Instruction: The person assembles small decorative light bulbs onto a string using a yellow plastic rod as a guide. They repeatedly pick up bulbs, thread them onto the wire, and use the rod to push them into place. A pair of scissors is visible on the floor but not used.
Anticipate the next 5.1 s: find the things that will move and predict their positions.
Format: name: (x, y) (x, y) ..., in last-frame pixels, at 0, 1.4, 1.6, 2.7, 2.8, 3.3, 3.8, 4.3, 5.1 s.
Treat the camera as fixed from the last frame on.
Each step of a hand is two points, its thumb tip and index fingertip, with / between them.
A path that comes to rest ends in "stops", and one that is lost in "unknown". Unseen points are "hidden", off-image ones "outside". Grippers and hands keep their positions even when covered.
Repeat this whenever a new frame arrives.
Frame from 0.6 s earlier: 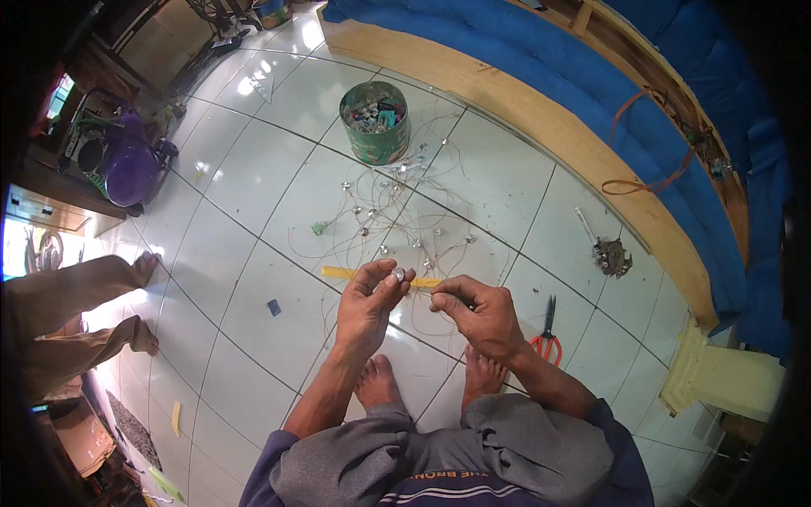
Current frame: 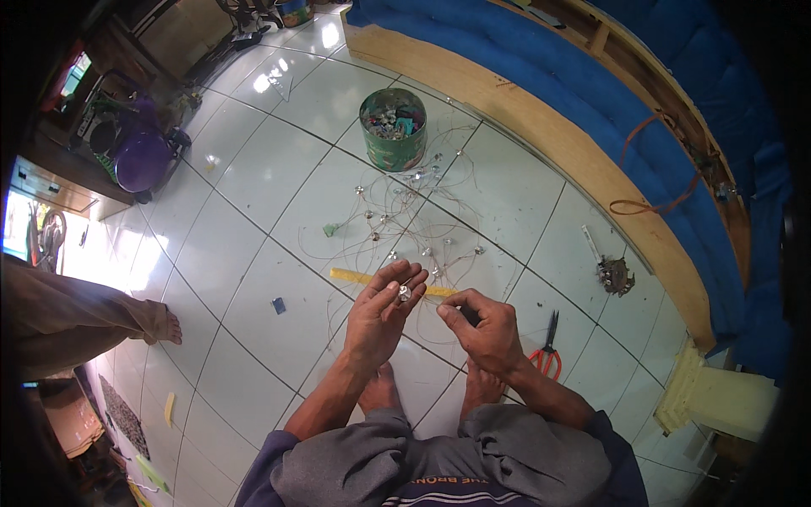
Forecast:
small silver bulb on thin string: (403, 294) (418, 285) (416, 285) (431, 297) (428, 297) (414, 292) hidden hidden hidden
left hand: (397, 282)/(405, 265) (409, 288)/(412, 274) (409, 288)/(409, 272) (428, 299)/(417, 271) (430, 303)/(417, 270) (410, 298)/(411, 275) (436, 322)/(444, 306) (418, 310)/(431, 312) (427, 316)/(430, 308)
right hand: (444, 311)/(449, 307) (445, 308)/(451, 306) (445, 308)/(451, 307) (435, 306)/(442, 281) (431, 309)/(435, 283) (456, 302)/(447, 297) (456, 312)/(450, 305) (453, 310)/(453, 299) (440, 322)/(441, 313)

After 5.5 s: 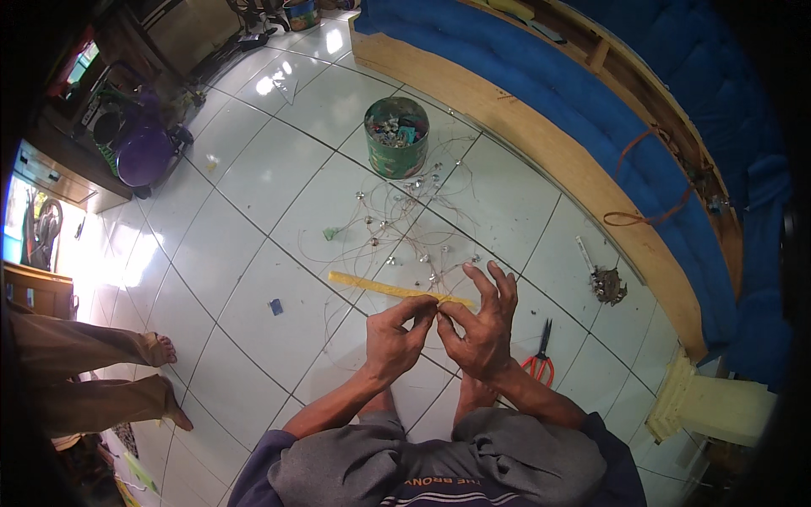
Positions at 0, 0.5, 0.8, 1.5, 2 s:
left hand: (433, 311)/(430, 302) (429, 308)/(436, 306) (430, 318)/(429, 313) (380, 285)/(379, 286) (414, 286)/(413, 275)
right hand: (445, 318)/(446, 309) (443, 317)/(446, 307) (444, 323)/(446, 317) (521, 285)/(534, 263) (455, 298)/(451, 289)

